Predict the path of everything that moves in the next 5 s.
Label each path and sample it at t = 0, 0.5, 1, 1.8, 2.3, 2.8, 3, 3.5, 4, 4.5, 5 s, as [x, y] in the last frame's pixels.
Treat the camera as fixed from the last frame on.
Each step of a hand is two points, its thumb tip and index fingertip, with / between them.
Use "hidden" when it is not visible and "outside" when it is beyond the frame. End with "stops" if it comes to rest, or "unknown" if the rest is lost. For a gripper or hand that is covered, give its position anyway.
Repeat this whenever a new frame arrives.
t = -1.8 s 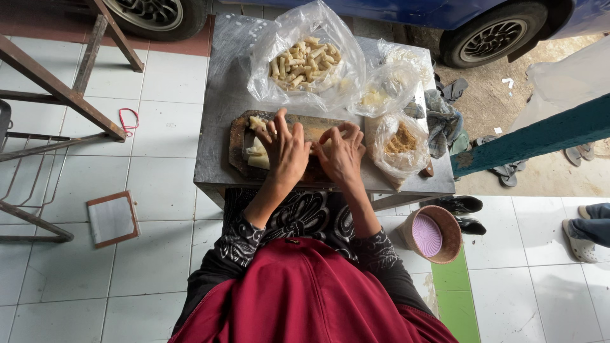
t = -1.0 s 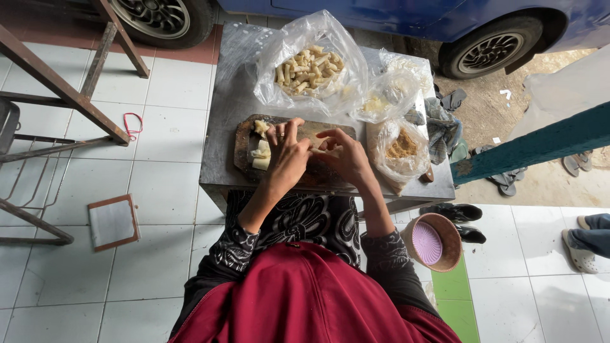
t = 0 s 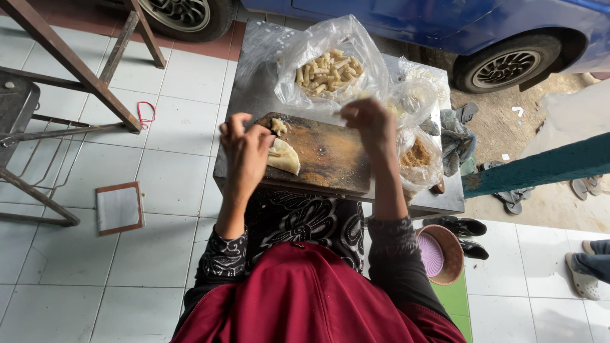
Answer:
stack of pale pastry wrappers: [282, 156] [281, 149] [290, 151] [292, 154] [298, 145] [286, 151] [287, 150] [290, 148] [279, 150] stops
thin pale pastry wrapper: hidden hidden hidden hidden hidden [327, 153] [318, 145] [315, 149] [313, 153] [321, 156] [321, 155]
left hand: [274, 138]/[265, 136] [274, 159]/[269, 152] [296, 153]/[288, 146] [286, 146]/[285, 148] [296, 153]/[298, 144] [283, 153]/[278, 144] [312, 156]/[307, 150] [283, 140]/[285, 139] [299, 155]/[298, 151] [313, 157]/[307, 152] [308, 166]/[310, 159]
right hand: [351, 111]/[349, 105] [280, 156]/[284, 135] [358, 148]/[373, 120] [303, 167]/[307, 142] [298, 158]/[307, 136] [339, 149]/[345, 131] [329, 154]/[336, 136] [354, 141]/[367, 126] [336, 164]/[345, 143] [332, 159]/[339, 138] [327, 166]/[332, 144]

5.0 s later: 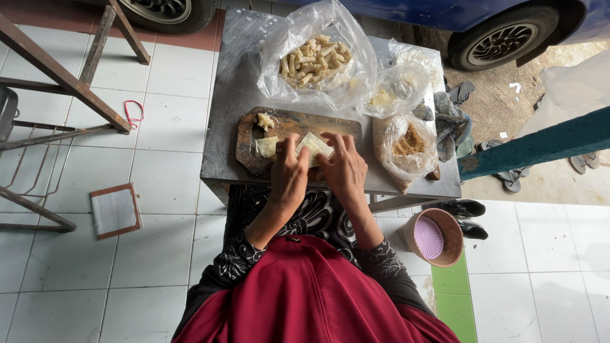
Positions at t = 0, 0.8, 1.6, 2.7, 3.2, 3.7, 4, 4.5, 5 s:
left hand: [301, 159]/[302, 152] [311, 163]/[308, 152] [306, 164]/[308, 154] [289, 158]/[293, 156] [293, 157]/[285, 152] [293, 159]/[287, 156] [293, 155]/[290, 160] [298, 153]/[297, 148] [293, 155]/[297, 146]
right hand: [320, 157]/[324, 135] [295, 117]/[275, 122] [335, 142]/[304, 133] [392, 144]/[403, 128] [362, 135]/[370, 125] [310, 155]/[311, 148] [350, 143]/[357, 138] [403, 139]/[415, 127] [311, 149]/[316, 141]

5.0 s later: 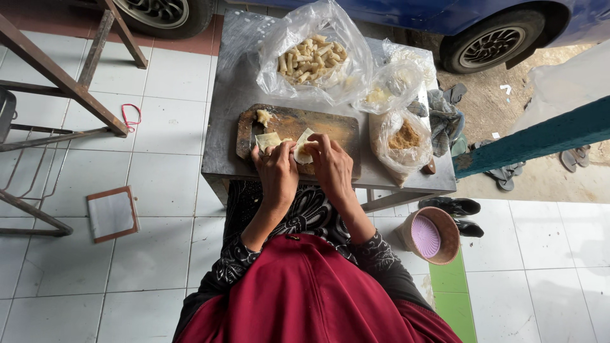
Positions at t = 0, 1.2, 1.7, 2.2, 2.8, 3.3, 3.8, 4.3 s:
left hand: [291, 153]/[295, 144] [305, 150]/[305, 141] [302, 153]/[301, 158] [311, 160]/[296, 157] [303, 151]/[299, 151] [303, 150]/[298, 148] stops
right hand: [309, 147]/[313, 138] [324, 151]/[338, 134] [319, 151]/[328, 135] [311, 148]/[316, 131] [310, 152]/[318, 139] [308, 151]/[317, 139] stops

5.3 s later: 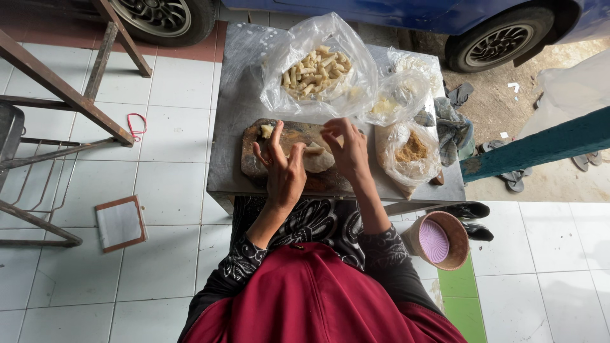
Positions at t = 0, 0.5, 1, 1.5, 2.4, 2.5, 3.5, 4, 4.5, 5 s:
thin pale pastry wrapper: [312, 150] [319, 145] [312, 150] [311, 152] hidden hidden [310, 150] [319, 131] hidden hidden
left hand: [298, 151]/[301, 147] [311, 152]/[308, 135] [311, 157]/[312, 147] [308, 162]/[304, 158] [294, 159]/[288, 157] [295, 160]/[290, 156] [303, 157]/[304, 147] [309, 163]/[301, 127] [300, 163]/[297, 162] [263, 142]/[264, 138]
right hand: [317, 137]/[323, 124] [330, 146]/[330, 128] [321, 159]/[324, 135] [315, 165]/[323, 139] [321, 149]/[319, 132] [325, 131]/[325, 112] [317, 156]/[322, 130] [333, 131]/[331, 124] [388, 112]/[395, 94] [421, 146]/[434, 130]

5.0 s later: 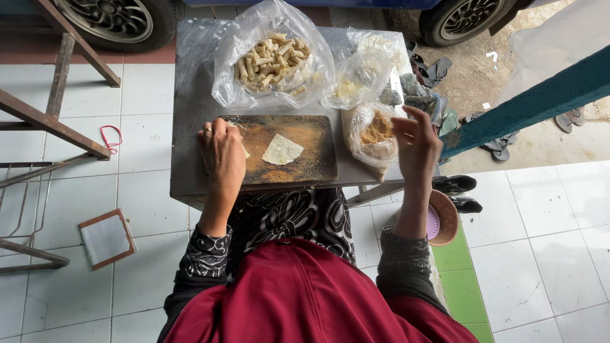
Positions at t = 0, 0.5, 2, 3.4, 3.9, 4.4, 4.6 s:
left hand: [234, 140]/[235, 136] [266, 151]/[265, 151] [284, 149]/[283, 129] [288, 163]/[281, 162] [286, 157]/[280, 155] [286, 160]/[280, 161] [283, 158]/[278, 161]
right hand: [394, 125]/[404, 109] [375, 130]/[385, 107] [301, 146]/[310, 125] [295, 164]/[295, 157] [295, 161]/[295, 153] [295, 163]/[298, 154] [294, 166]/[294, 158]

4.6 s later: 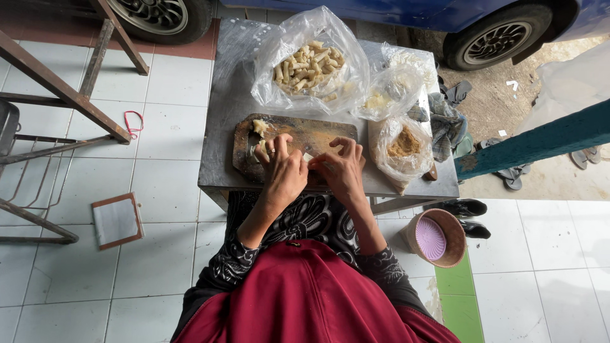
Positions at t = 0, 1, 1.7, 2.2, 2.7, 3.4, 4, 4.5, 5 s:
translucent pastry wrapper: hidden hidden hidden hidden [362, 107] [320, 150] [328, 154] [305, 161] [305, 161]
left hand: [302, 161]/[297, 163] [272, 139]/[264, 132] [291, 155]/[290, 148] [274, 155]/[270, 148] [248, 160]/[245, 153] [248, 157]/[244, 150] [298, 157]/[299, 136] [295, 163]/[289, 140] [293, 170]/[293, 171]
right hand: [312, 170]/[313, 162] [310, 141]/[319, 136] [318, 139]/[318, 121] [388, 80]/[388, 74] [366, 112]/[370, 104] [333, 150]/[322, 143] [340, 153]/[336, 149] [320, 164]/[320, 152] [323, 158]/[319, 152]

